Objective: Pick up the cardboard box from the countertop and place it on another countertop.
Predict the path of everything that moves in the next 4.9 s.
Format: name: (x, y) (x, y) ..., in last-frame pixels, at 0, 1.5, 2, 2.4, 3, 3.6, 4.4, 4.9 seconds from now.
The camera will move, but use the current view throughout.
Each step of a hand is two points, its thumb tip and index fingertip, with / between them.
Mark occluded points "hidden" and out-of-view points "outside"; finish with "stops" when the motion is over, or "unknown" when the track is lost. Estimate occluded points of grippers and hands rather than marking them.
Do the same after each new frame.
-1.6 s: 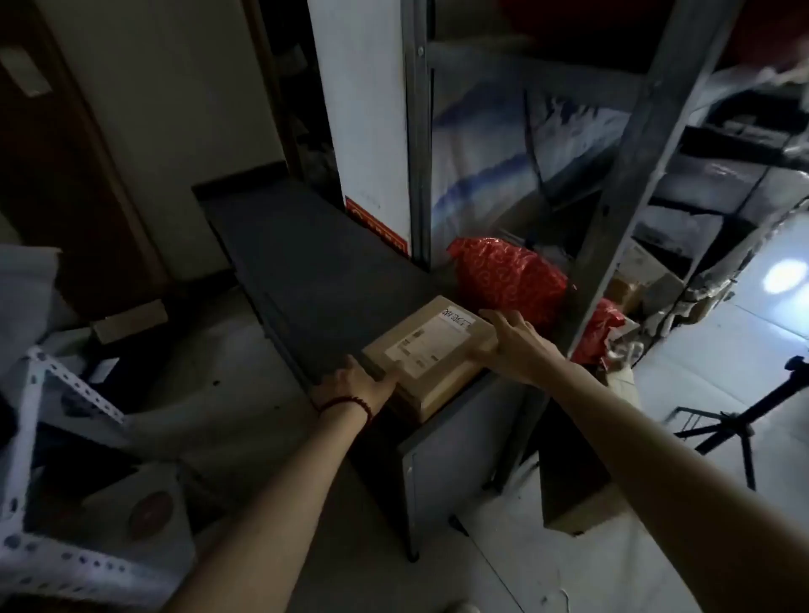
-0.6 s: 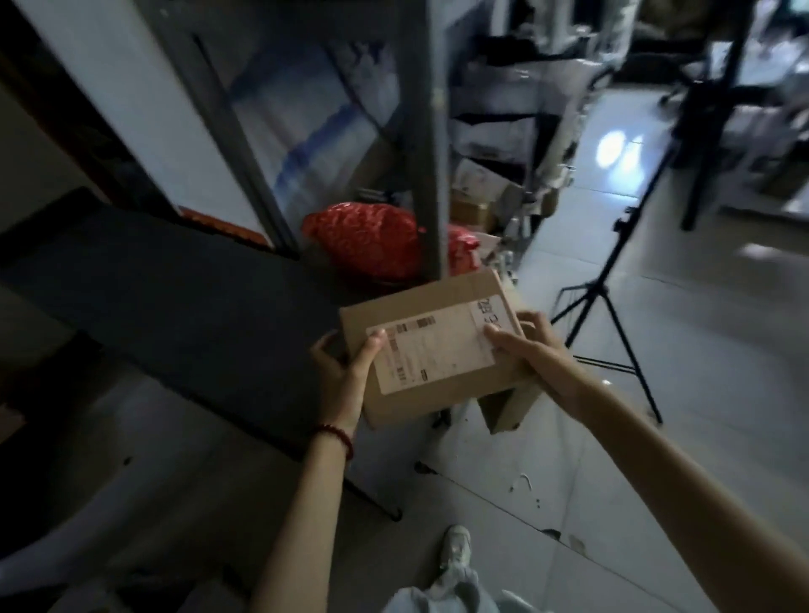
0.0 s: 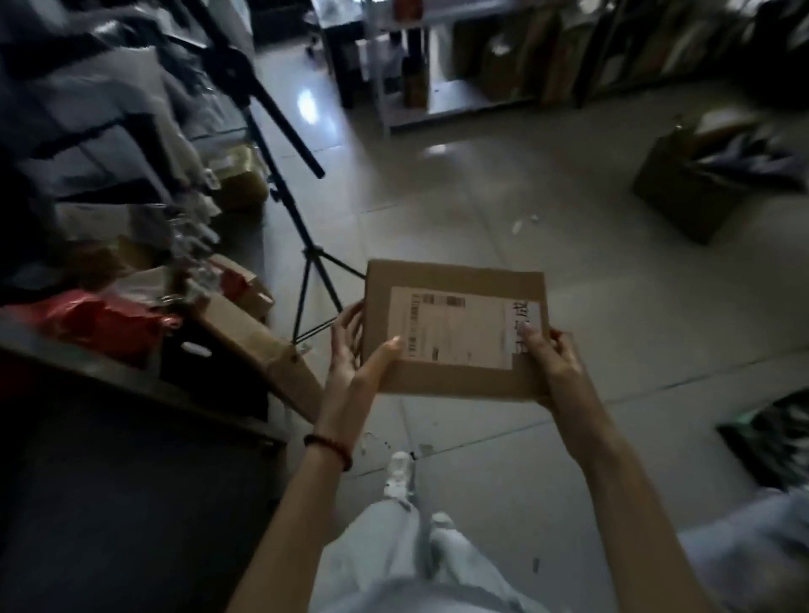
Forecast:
cardboard box with shipping label: (455, 329) (443, 23) outside outside outside outside outside outside
left hand: (397, 339)/(370, 301) (414, 25)/(395, 25) outside outside outside outside outside outside
right hand: (522, 328)/(522, 325) (488, 15)/(482, 19) outside outside outside outside outside outside

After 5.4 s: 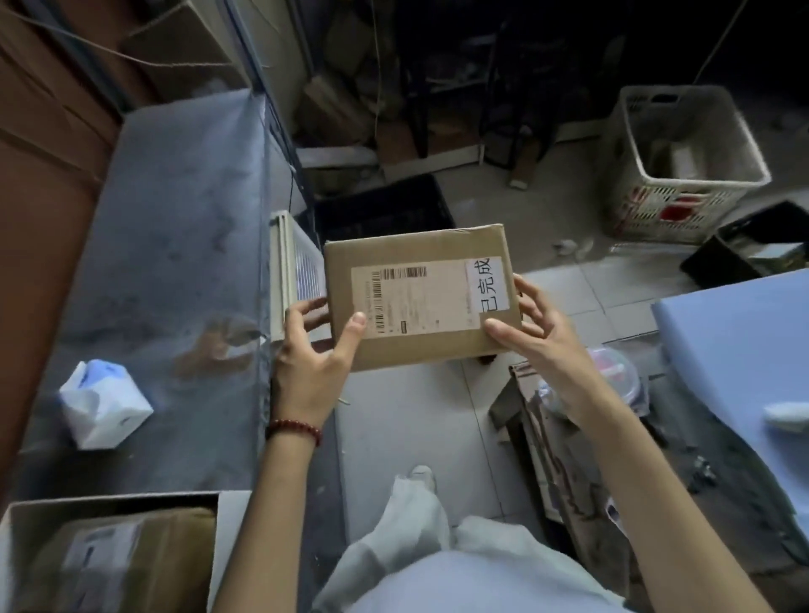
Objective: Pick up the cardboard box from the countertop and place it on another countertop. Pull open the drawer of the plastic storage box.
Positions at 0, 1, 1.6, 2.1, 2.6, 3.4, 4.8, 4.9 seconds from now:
cardboard box with shipping label: (423, 296) (318, 167) (253, 179) (192, 213) (182, 243) stops
left hand: (359, 314)/(327, 296) (305, 175)/(269, 169) (247, 175)/(212, 189) (216, 203)/(187, 221) (195, 235)/(159, 257) (317, 249)/(310, 273) (332, 339)/(327, 365) (333, 338)/(328, 360)
right hand: (488, 325)/(502, 271) (364, 120)/(356, 106) (282, 119)/(270, 111) (224, 152)/(197, 143) (201, 185)/(186, 185) (310, 188)/(301, 186) (327, 270)/(314, 244) (326, 268)/(313, 247)

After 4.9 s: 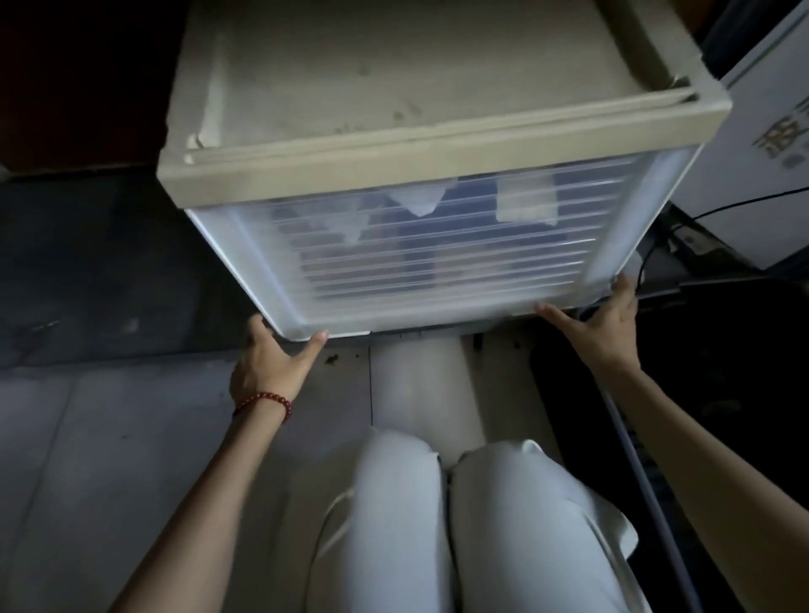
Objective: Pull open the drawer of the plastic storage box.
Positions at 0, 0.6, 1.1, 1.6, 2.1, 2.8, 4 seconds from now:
translucent ribbed storage box door: (442, 246) (441, 250) (440, 245) (447, 287) (505, 414) (543, 435) (444, 195)
left hand: (324, 331)/(271, 322) (339, 309)/(270, 316) (344, 301)/(364, 320) (314, 351)/(337, 355) (267, 440)/(253, 446) (288, 450)/(140, 393) (319, 211)/(257, 234)
right hand: (538, 308)/(612, 273) (527, 292)/(603, 285) (517, 283)/(485, 312) (553, 329)/(506, 347) (640, 407)/(637, 420) (639, 432)/outside (561, 199)/(648, 167)

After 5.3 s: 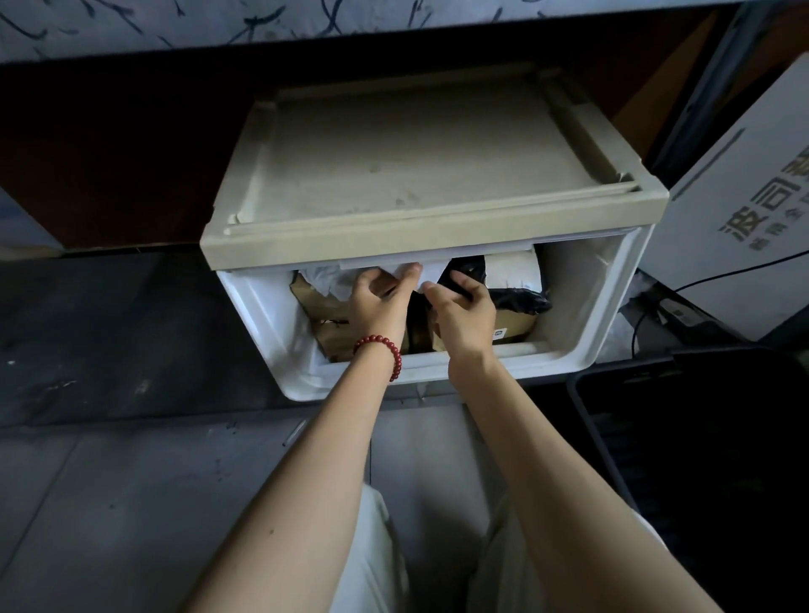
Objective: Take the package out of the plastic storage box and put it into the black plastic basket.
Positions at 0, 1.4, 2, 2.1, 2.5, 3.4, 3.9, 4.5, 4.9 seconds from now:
white mailer envelope: (411, 274) (407, 372) (512, 476) (510, 481) (579, 501) (620, 504) outside (732, 499) (639, 481)
left hand: (416, 265)/(399, 278) (337, 377)/(309, 333) (399, 454)/(395, 416) (402, 451)/(405, 425) (487, 480)/(433, 416) (545, 484)/(488, 374) (727, 508)/(663, 381) (650, 452)/(631, 404) (625, 450)/(613, 406)
right hand: (426, 282)/(448, 275) (493, 359)/(520, 340) (573, 405)/(572, 386) (598, 413)/(550, 390) (577, 418)/(573, 395) (603, 414)/(612, 375) (804, 499)/outside (773, 521)/(775, 488) (660, 492)/(661, 462)

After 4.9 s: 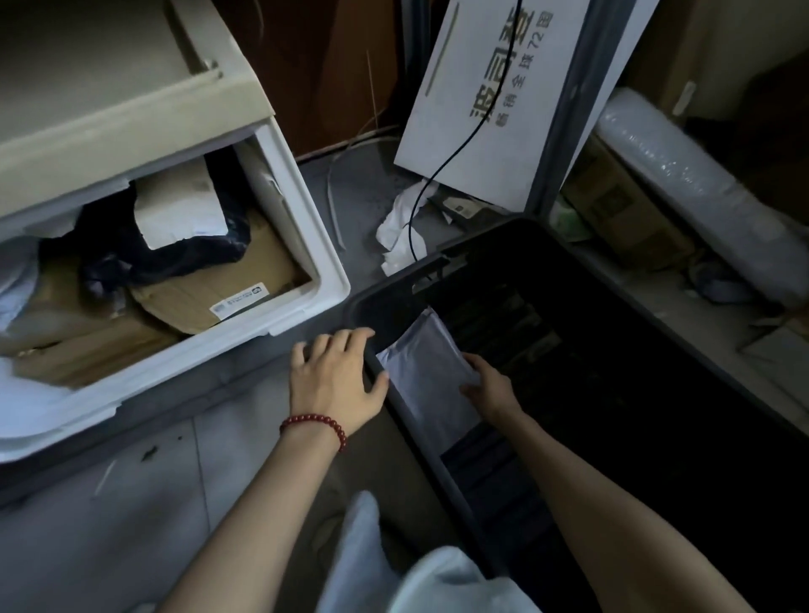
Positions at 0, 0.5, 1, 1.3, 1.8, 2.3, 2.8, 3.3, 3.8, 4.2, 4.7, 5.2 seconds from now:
white mailer envelope: (432, 382) (409, 433) stops
black plastic-wrapped package: (171, 227) (171, 227) (171, 227) (171, 227) (171, 227) (154, 247) (158, 248) (147, 291) (101, 347) (45, 382) (37, 389) outside
left hand: (384, 364)/(369, 325) (286, 349)/(263, 317) (7, 425)/outside outside outside (114, 270)/(77, 253) (129, 251)/(88, 253) (119, 284)/(125, 301) (118, 380)/outside (81, 407)/outside (89, 464)/outside outside
right hand: (460, 382)/(462, 354) (392, 337)/(419, 293) (114, 360)/(198, 264) (44, 421)/(90, 312) (129, 267)/(199, 213) (168, 224)/(238, 200) (157, 233)/(242, 211) (184, 326)/(247, 283) (154, 414)/(230, 312) (131, 377)/(198, 288) (142, 428)/(159, 253) (40, 303)/(93, 307)

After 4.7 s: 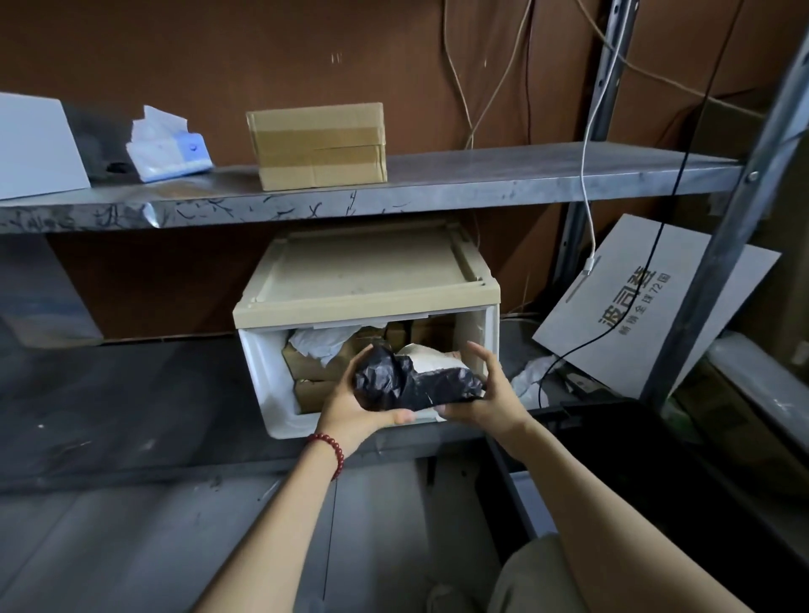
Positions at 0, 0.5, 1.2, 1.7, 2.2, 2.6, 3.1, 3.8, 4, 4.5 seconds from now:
black plastic-wrapped package: (417, 380) (406, 378) (427, 379) (524, 459) (604, 477) (588, 504) (549, 489) (552, 508) (552, 508) hidden
left hand: (414, 419)/(385, 357) (406, 377)/(374, 361) (415, 361)/(377, 350) (520, 456)/(475, 428) (593, 466)/(554, 419) (577, 504)/(571, 456) (537, 506)/(523, 478) (499, 396)/(485, 386) (434, 380)/(422, 369) (350, 401)/(328, 383)
right hand: (436, 413)/(457, 347) (439, 351)/(438, 359) (437, 385)/(470, 356) (532, 469)/(552, 447) (616, 487)/(683, 477) (593, 522)/(654, 537) (547, 514)/(570, 504) (545, 408)/(552, 390) (478, 388)/(490, 371) (395, 407)/(427, 376)

